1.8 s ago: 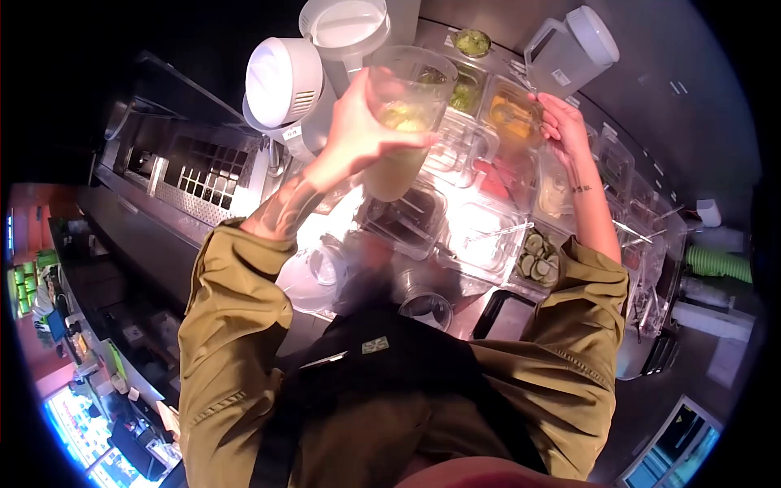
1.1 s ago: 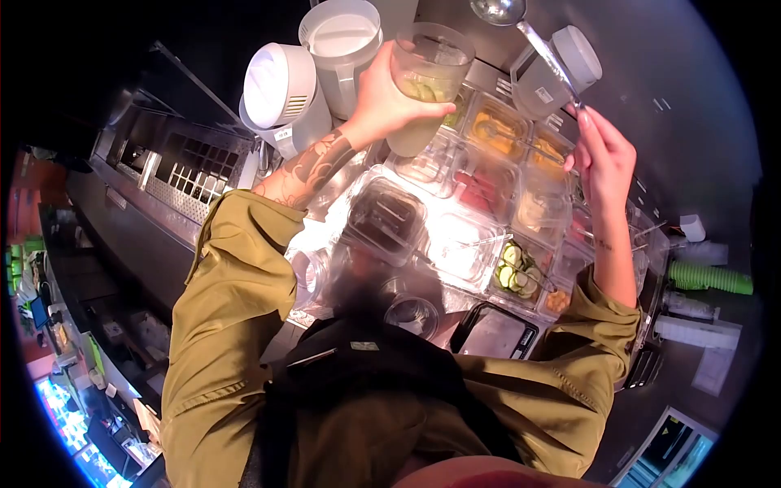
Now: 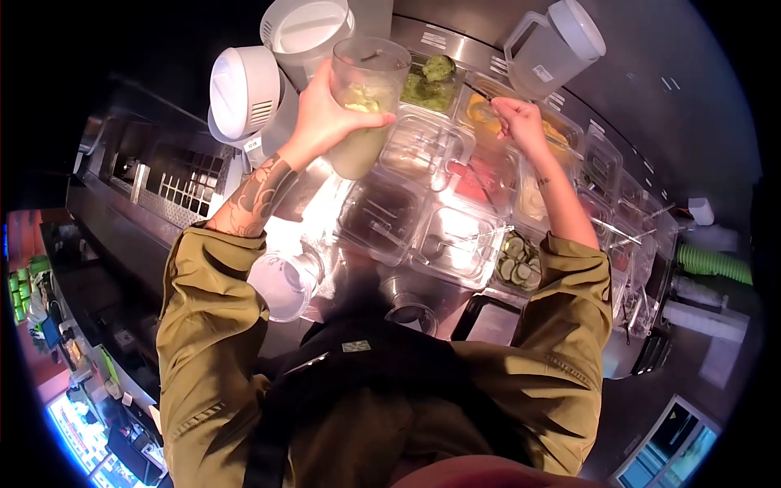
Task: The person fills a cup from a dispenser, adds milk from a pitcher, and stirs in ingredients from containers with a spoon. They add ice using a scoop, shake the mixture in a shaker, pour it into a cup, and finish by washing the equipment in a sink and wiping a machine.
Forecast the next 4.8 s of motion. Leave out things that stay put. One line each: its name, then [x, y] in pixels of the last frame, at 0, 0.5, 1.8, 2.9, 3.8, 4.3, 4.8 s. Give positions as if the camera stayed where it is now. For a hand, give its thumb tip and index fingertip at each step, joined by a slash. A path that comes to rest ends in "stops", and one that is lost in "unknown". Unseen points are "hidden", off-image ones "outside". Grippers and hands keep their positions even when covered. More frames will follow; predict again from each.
clear plastic shaker cup: [365, 104] [393, 102] [101, 310] [65, 182] [83, 166] stops
metal ladle: [454, 77] [430, 44] hidden hidden hidden hidden hidden
clear bucket cup with handle: [281, 287] [281, 287] hidden [84, 148] hidden hidden [55, 162]
metal ice scoop: hidden hidden hidden hidden [154, 147] [129, 145] [63, 156]
left hand: [389, 118]/[353, 67] [420, 106]/[380, 57] [111, 310]/[94, 308] [70, 182]/[64, 180] [88, 170]/[88, 171] stops
right hand: [496, 103]/[489, 105] [542, 130]/[520, 102] [131, 254]/[137, 237] [84, 157]/[82, 152] [154, 148]/[159, 147] [130, 155]/[133, 150] [61, 158]/[65, 150]

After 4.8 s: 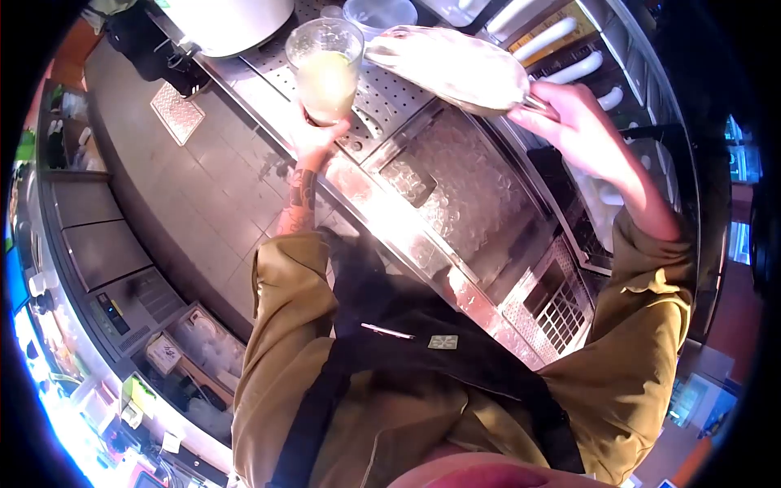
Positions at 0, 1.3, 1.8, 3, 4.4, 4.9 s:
metal ice scoop: [454, 71] [496, 180] [428, 69] [486, 122] [437, 58] [472, 173]
left hand: [350, 121]/[317, 93] [359, 114]/[320, 97] [355, 116]/[318, 94] [348, 107]/[313, 90] [358, 114]/[323, 90] [280, 51]/[270, 42]
right hand: [512, 112]/[529, 113] [519, 209]/[521, 203] [490, 113]/[491, 109] [521, 153]/[531, 155] [502, 94]/[520, 102] [490, 206]/[490, 213]

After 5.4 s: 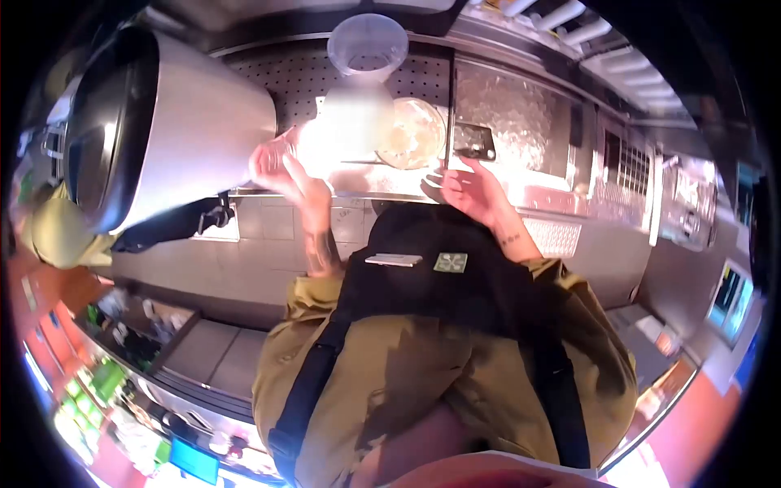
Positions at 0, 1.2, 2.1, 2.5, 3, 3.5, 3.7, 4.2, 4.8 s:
clear plastic shaker cup: [409, 134] [474, 184] [526, 169] [504, 123] [493, 124] [514, 155] [523, 177] [517, 195] [521, 172]
clear domed shaker lid: [278, 161] [491, 295] [566, 326] [585, 230] [578, 239] [590, 282] [556, 344] [551, 346] [570, 270]
left hand: [289, 148]/[257, 145] [502, 273]/[517, 198] [566, 328]/[596, 326] [562, 316]/[596, 321] [571, 286]/[589, 307] [603, 345]/[630, 346] [557, 332]/[595, 325] [549, 327]/[577, 348] [556, 322]/[592, 308]
right hand: [464, 158]/[447, 168] [480, 140]/[450, 155] [509, 86]/[462, 87] [502, 92]/[455, 91] [500, 102]/[452, 99] [509, 135]/[463, 132] [517, 118]/[469, 110] [521, 141]/[467, 134] [522, 154]/[466, 147]

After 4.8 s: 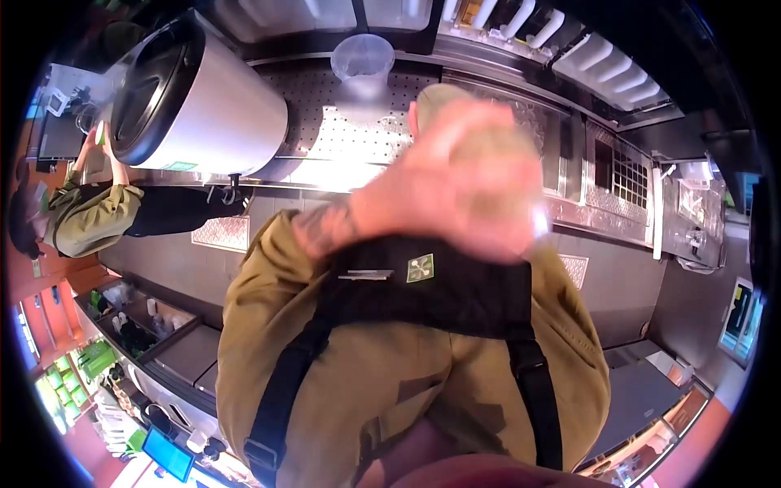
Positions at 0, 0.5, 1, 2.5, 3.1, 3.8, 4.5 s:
clear plastic shaker cup: [454, 120] [449, 131] [450, 151] [422, 145] [434, 143] [421, 130] [401, 147]
clear bucket cup with handle: [362, 66] [362, 66] [362, 66] [347, 148] stops
clear domed shaker lid: [503, 189] [515, 264] [482, 259] [434, 124] [429, 124] [371, 108] [301, 119]
left hand: [501, 251]/[526, 212] [508, 234]/[537, 220] [480, 230]/[499, 191] [373, 167]/[324, 116] [451, 135]/[442, 106] [355, 94]/[326, 89] [282, 115]/[280, 102]
right hand: [470, 122]/[422, 120] [474, 117]/[429, 114] [456, 139]/[420, 139] [441, 182]/[459, 145] [416, 168]/[416, 130] [402, 164]/[418, 124] [427, 172]/[413, 115]

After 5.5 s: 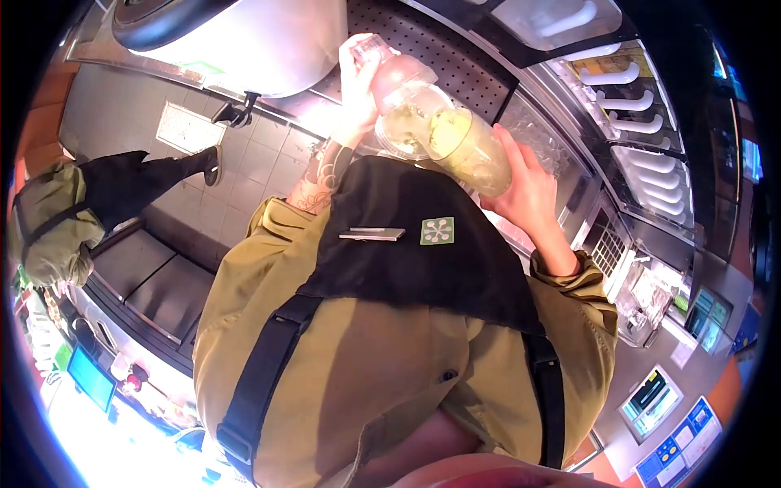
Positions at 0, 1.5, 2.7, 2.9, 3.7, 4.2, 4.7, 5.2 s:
clear plastic shaker cup: [470, 151] [475, 146] [477, 147] [479, 142] [494, 135] [509, 197] stops
clear domed shaker lid: [393, 71] [393, 69] [386, 65] [386, 65] [383, 68] [557, 193] [534, 191] [543, 188]
left hand: [376, 56]/[371, 38] [371, 51]/[369, 37] [367, 52]/[364, 38] [366, 52]/[366, 36] [349, 48]/[355, 35] [560, 207]/[581, 183] [547, 251]/[538, 188] [372, 120]/[348, 110]
right hand: [493, 197]/[499, 129] [499, 187]/[499, 121] [508, 187]/[503, 122] [515, 181]/[502, 116] [504, 173]/[523, 111] [485, 185]/[517, 150] [488, 208]/[515, 174] [495, 209]/[526, 178]

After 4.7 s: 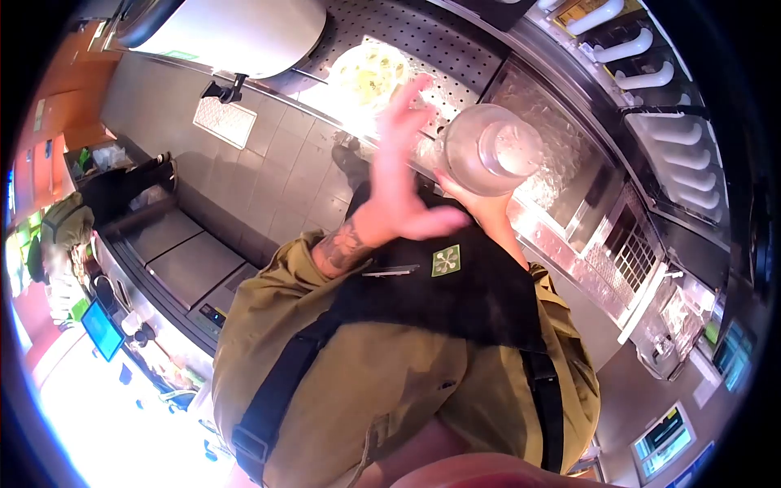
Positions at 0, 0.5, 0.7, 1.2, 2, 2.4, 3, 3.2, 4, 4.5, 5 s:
clear plastic shaker cup: [470, 156] [482, 159] [483, 163] [501, 166] [374, 145] [179, 189] [103, 183] [88, 188] [76, 202] [79, 199] [100, 134]
clear bucket cup with handle: [370, 81] [366, 80] [367, 78] [374, 83] [149, 224] [108, 291] [86, 279] [83, 274] [86, 271] [67, 278] hidden
clear domed shaker lid: [500, 149] [520, 150] [516, 159] [535, 178] [409, 128] [174, 163] [95, 169] [78, 177] [64, 194] [70, 189] [95, 122]
left hand: [465, 196]/[430, 104] [321, 86]/[307, 81] [331, 69]/[313, 54] [363, 47]/[353, 67] [121, 211]/[134, 218] [96, 283]/[102, 287] [79, 282]/[82, 284] [78, 278]/[79, 279] [80, 275]/[83, 275] [65, 286]/[65, 286] [35, 221]/[26, 218]
right hand: [440, 169]/[475, 129] [457, 175]/[499, 140] [461, 181]/[499, 144] [505, 177]/[493, 160] [364, 176]/[370, 129] [181, 205]/[172, 168] [107, 195]/[100, 174] [92, 199]/[86, 181] [81, 209]/[71, 196] [83, 206]/[74, 190] [100, 150]/[103, 124]

